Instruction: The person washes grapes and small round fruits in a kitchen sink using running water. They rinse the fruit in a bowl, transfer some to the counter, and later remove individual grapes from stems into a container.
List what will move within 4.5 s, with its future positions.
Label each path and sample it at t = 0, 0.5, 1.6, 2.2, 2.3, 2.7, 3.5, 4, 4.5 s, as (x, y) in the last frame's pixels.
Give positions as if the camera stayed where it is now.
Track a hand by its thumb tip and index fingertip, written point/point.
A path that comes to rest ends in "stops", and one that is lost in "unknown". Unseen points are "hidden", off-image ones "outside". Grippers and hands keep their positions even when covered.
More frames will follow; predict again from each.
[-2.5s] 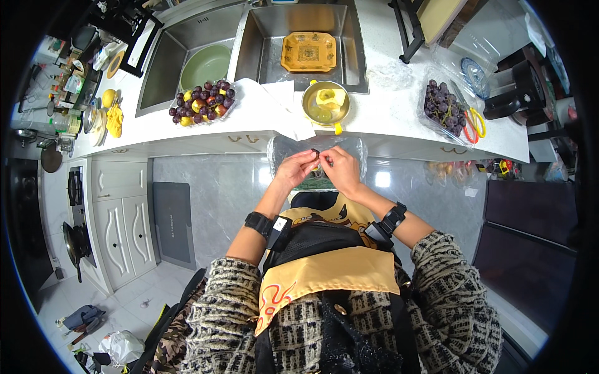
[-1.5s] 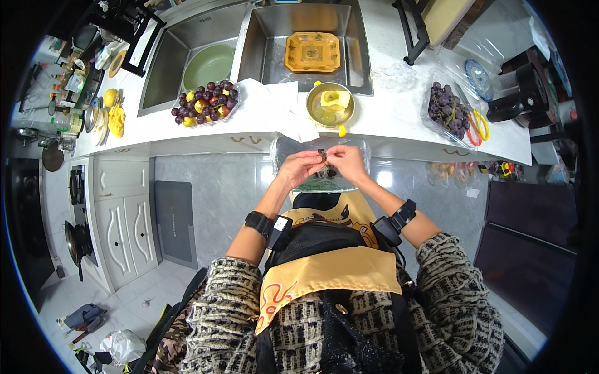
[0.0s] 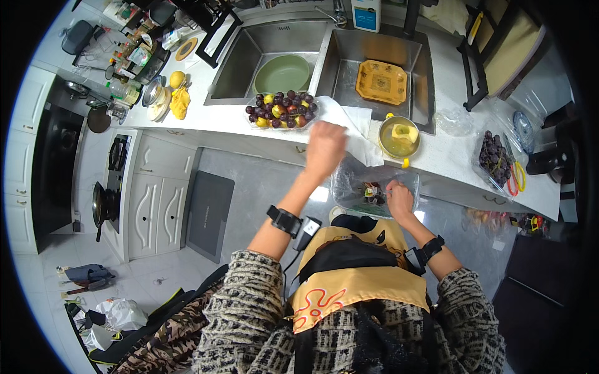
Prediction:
dark purple grape: hidden hidden (353, 149) (377, 181) (377, 182) stops
left hand: (345, 139)/(345, 131) (298, 114)/(299, 106) (342, 145)/(342, 144) (372, 179)/(375, 183) (374, 183)/(375, 184) (375, 186)/(376, 186) (376, 186)/(378, 186) (374, 183)/(376, 187) (376, 188)/(377, 189)
right hand: (389, 193)/(390, 190) (387, 196)/(388, 195) (382, 189)/(382, 188) (382, 184)/(381, 176) (387, 184)/(386, 179) (388, 182)/(388, 182) (390, 184)/(390, 179) (386, 189)/(386, 185) (386, 189)/(386, 185)

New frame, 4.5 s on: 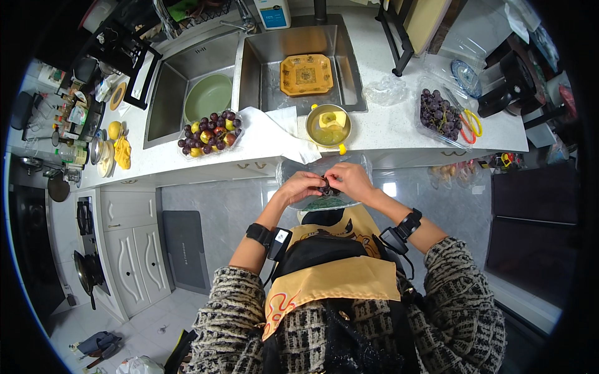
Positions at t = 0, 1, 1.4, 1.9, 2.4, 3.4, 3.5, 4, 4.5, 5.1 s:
left hand: (323, 182)/(325, 182) (322, 181)/(319, 173) (316, 177)/(319, 174) (317, 177)/(321, 177) (320, 176)/(323, 176) stops

